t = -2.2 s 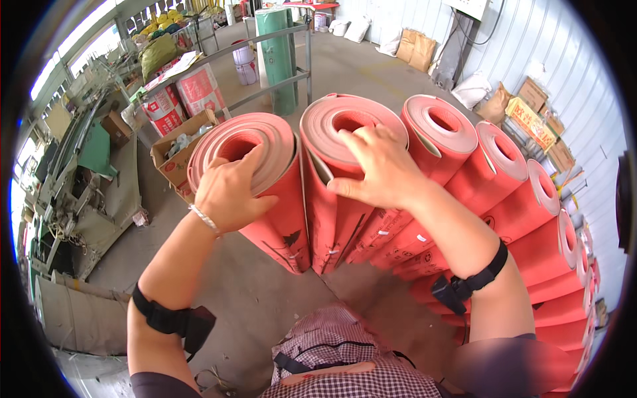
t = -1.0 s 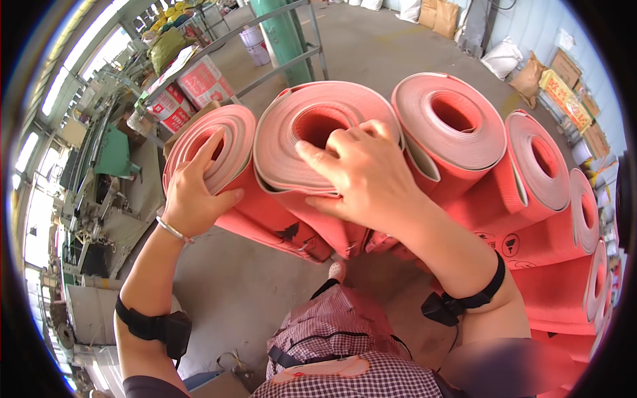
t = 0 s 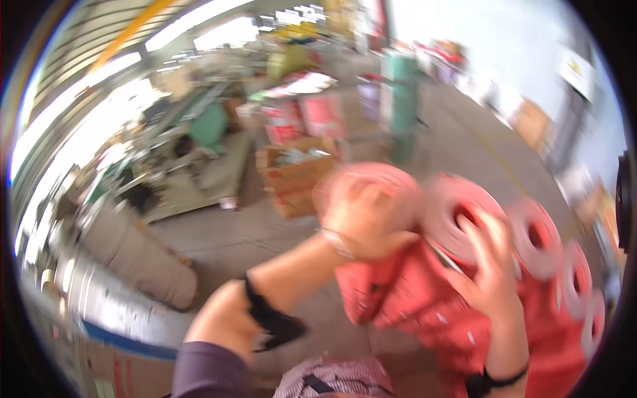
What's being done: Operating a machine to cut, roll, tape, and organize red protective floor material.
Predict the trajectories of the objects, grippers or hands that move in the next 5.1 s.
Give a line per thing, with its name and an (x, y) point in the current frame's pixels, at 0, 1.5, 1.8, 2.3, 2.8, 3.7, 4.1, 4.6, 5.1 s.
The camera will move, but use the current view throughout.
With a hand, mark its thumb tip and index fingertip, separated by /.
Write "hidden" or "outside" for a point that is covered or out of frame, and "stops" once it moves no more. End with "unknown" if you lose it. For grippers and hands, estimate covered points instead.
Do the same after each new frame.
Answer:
left hand: (406, 242)/(400, 196) outside outside outside unknown

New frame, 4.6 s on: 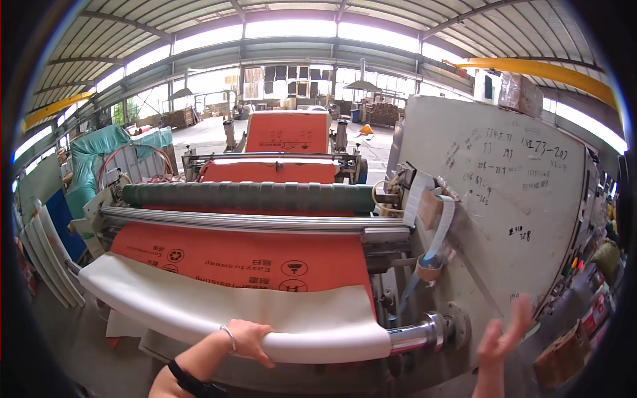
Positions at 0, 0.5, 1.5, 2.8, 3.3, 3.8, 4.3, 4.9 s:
red printed floor sheet with white backing: (234, 308) (253, 316) (210, 301) (251, 316) (248, 322) (262, 322) (295, 333) (261, 336)
left hand: (274, 365)/(272, 333) (264, 364)/(265, 342) (273, 363)/(275, 324) (245, 348)/(260, 332) (242, 337)/(256, 340) (299, 346)/(277, 320) (364, 371)/(359, 343) (322, 384)/(314, 367)
right hand: (499, 322)/(520, 299) (554, 311)/(559, 293) (275, 359)/(284, 345) (569, 300)/(574, 287) (562, 293)/(568, 281) stops

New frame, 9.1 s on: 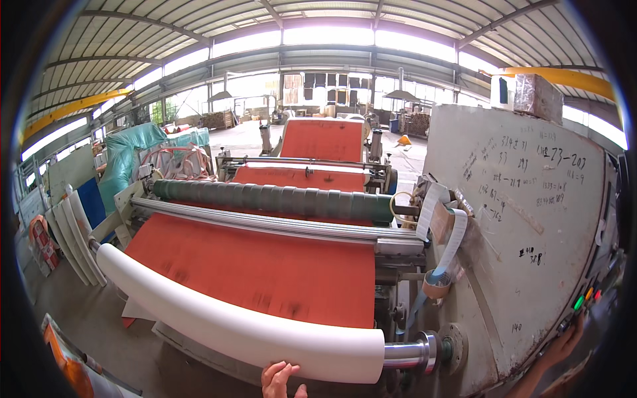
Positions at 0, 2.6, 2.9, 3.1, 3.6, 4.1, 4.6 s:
red printed floor sheet with white backing: (239, 326) (240, 326) (241, 326) (240, 325) (247, 323) (261, 332) (260, 331)
left hand: (300, 385)/(291, 366) (301, 385)/(294, 367) (296, 392)/(285, 372) (293, 397)/(281, 377) (309, 367)/(294, 339) (376, 363)/(367, 333) (378, 343)/(367, 331)

